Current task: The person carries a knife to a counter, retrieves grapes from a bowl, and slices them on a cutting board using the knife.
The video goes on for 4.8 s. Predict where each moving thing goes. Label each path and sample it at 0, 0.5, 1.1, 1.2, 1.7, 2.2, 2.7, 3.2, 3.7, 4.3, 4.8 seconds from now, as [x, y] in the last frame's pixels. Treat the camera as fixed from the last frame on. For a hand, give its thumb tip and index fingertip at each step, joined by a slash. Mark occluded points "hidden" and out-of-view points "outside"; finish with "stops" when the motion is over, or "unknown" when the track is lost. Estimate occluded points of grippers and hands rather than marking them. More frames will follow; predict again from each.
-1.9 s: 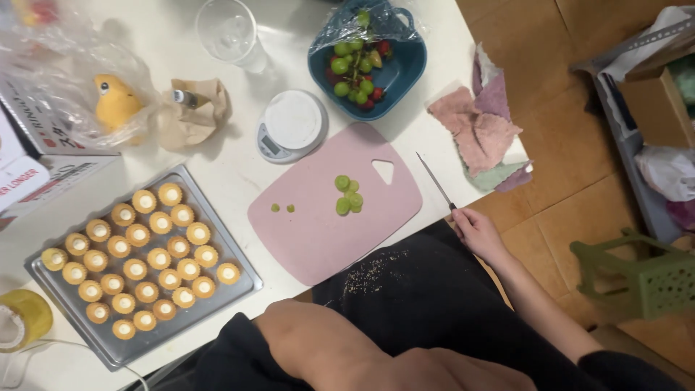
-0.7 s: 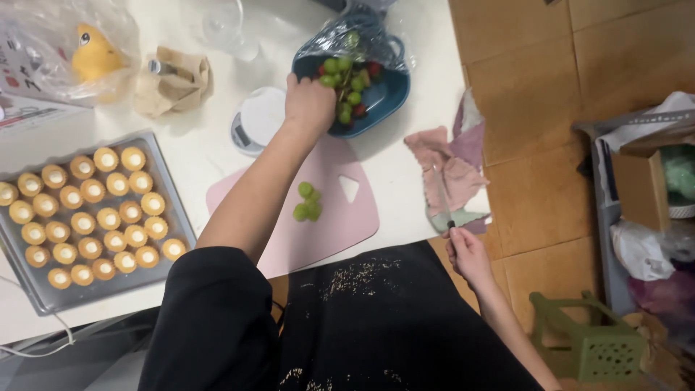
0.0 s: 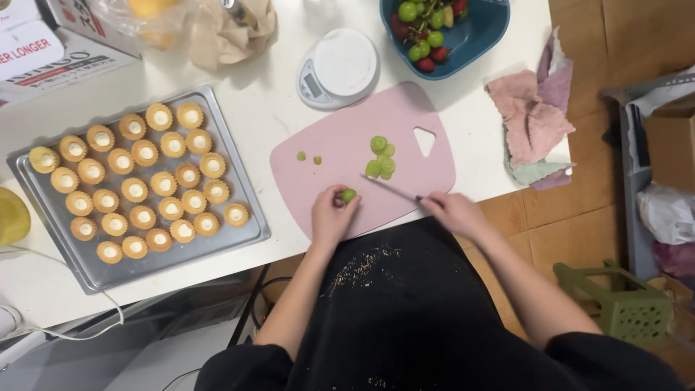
black-handled paring knife: [400, 192] [412, 139] [404, 175] [391, 178] [373, 189] [366, 186] [404, 193] [398, 189] [391, 195] [373, 133] [365, 131]
green grape: [347, 197] [349, 199] [356, 184] [354, 178] stops
pile of green grape slices: [381, 159] [385, 123] [385, 115] stops
left hand: [357, 199]/[346, 190] [359, 203]/[346, 195] [365, 191]/[350, 180] [366, 185]/[350, 173] [358, 181]/[351, 172] stops
right hand: [422, 204]/[425, 203] [436, 152]/[440, 151] [424, 194]/[421, 197] [409, 201]/[405, 203] [387, 211]/[386, 206] [380, 207]/[380, 203] [413, 220]/[411, 216] [412, 209]/[404, 218] [408, 219]/[404, 218] [369, 160]/[376, 150] [379, 160]/[375, 163]

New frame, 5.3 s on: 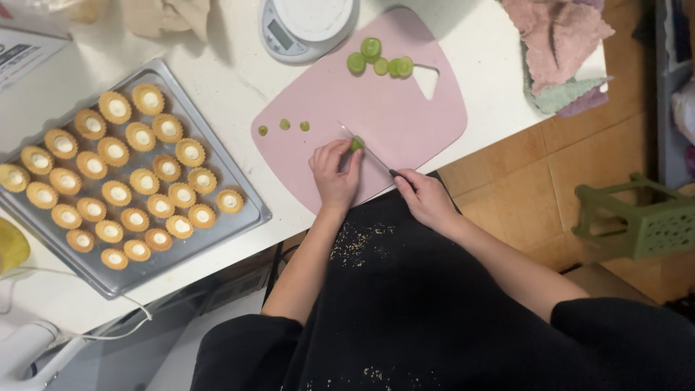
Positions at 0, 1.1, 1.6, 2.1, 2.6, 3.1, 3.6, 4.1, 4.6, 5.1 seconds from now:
black-handled paring knife: [377, 159] [394, 170] [367, 147] [366, 152] [361, 148] [374, 152] [364, 155] [362, 151] [397, 176] [376, 149]
right hand: [397, 180]/[395, 175] [419, 192]/[419, 186] [387, 172]/[382, 171] [383, 174]/[383, 170] [384, 173]/[384, 171] [397, 182]/[393, 185] [384, 178]/[384, 175] [381, 175]/[383, 173] [420, 200]/[421, 195] [397, 177]/[392, 181]

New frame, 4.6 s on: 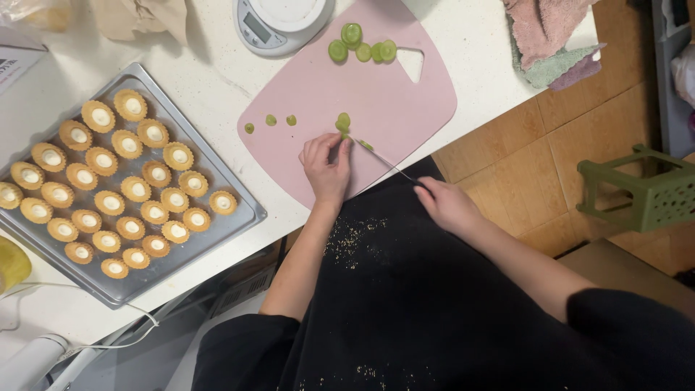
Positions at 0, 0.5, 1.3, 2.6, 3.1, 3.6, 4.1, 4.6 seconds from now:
black-handled paring knife: [391, 166] [368, 139] [401, 132] [376, 142] [373, 138] [376, 140] [406, 164] [414, 133]
green grape: [345, 136] [346, 140] [360, 129] [362, 128] [362, 127] [364, 127] [361, 130] [358, 117]
left hand: [349, 141]/[341, 139] [350, 146]/[341, 139] [366, 131]/[360, 132] [360, 131]/[359, 127] [361, 130]/[359, 126] [362, 130]/[359, 127] [357, 129]/[360, 127] [355, 119]/[354, 113]
right hand: [416, 189]/[417, 184] [390, 166]/[387, 171] [412, 164]/[411, 162] [394, 170]/[394, 166] [393, 168]/[394, 163] [396, 169]/[397, 164] [430, 192]/[429, 188] [436, 163]/[427, 167]

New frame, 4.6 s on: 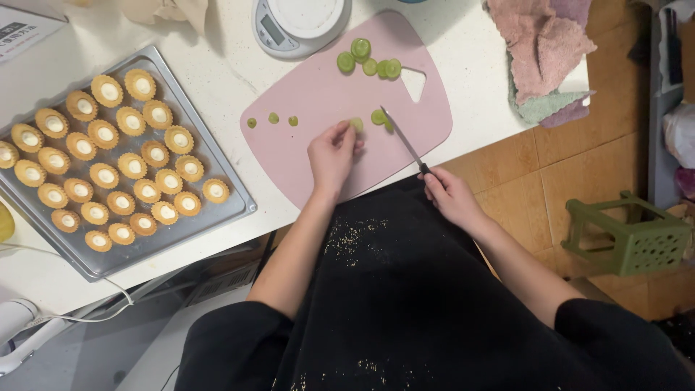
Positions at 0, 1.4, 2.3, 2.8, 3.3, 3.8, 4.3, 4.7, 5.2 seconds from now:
black-handled paring knife: [408, 147] [431, 121] [524, 109] [534, 99] [521, 110] [488, 132] [476, 130] [387, 140] [370, 148]
green grape: [356, 126] [415, 147] hidden hidden hidden hidden hidden hidden hidden
left hand: [352, 127]/[353, 122] [412, 160]/[411, 154] outside outside outside outside outside [361, 148]/[348, 132] [353, 144]/[345, 131]
right hand: [427, 177]/[419, 180] [450, 153]/[440, 159] [534, 145]/[517, 147] [545, 137]/[527, 138] [525, 149]/[509, 150] [495, 171]/[481, 171] [485, 166]/[471, 168] [410, 170]/[401, 176] [388, 174]/[387, 172]

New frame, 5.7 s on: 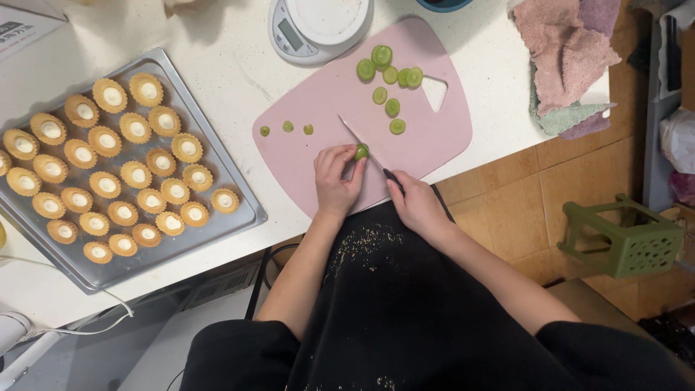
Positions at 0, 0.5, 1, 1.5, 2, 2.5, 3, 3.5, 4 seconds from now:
black-handled paring knife: [372, 156] [406, 185] [434, 165] [425, 162] [390, 167] [379, 170] [378, 169] [394, 181] [416, 170]
left hand: [364, 160]/[356, 152] [367, 176]/[362, 155] [390, 166]/[390, 150] [311, 147]/[306, 135] [368, 167]/[361, 155] [364, 164]/[356, 158] [362, 163]/[354, 158] [362, 161]/[353, 156] [381, 176]/[379, 162]
right hand: [391, 186]/[392, 181] [425, 210]/[427, 197] [445, 195]/[445, 186] [435, 190]/[433, 182] [411, 193]/[401, 196] [400, 194]/[397, 191] [397, 193]/[396, 189] [418, 207]/[416, 200] [433, 198]/[435, 188]

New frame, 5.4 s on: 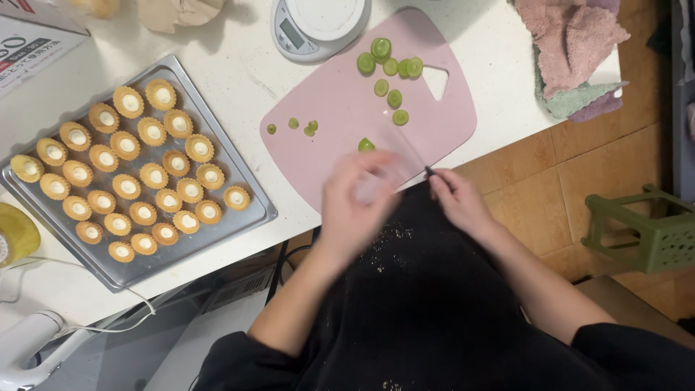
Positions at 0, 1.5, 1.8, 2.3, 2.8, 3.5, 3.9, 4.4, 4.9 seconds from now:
black-handled paring knife: [413, 151] [383, 161] [381, 159] [418, 178] [376, 158] [374, 149] [409, 131] [383, 164] [385, 164]
green grape slice: hidden hidden hidden hidden [340, 121] [340, 121] [378, 96] stops
left hand: [393, 194]/[389, 179] [368, 155]/[360, 147] stops
right hand: [432, 180]/[427, 177] [403, 185]/[402, 183] [400, 183]/[400, 182] [437, 203]/[435, 201] [396, 180]/[397, 178] [399, 171]/[399, 170] [425, 158]/[425, 160] [405, 188]/[404, 185] [405, 187]/[404, 184]

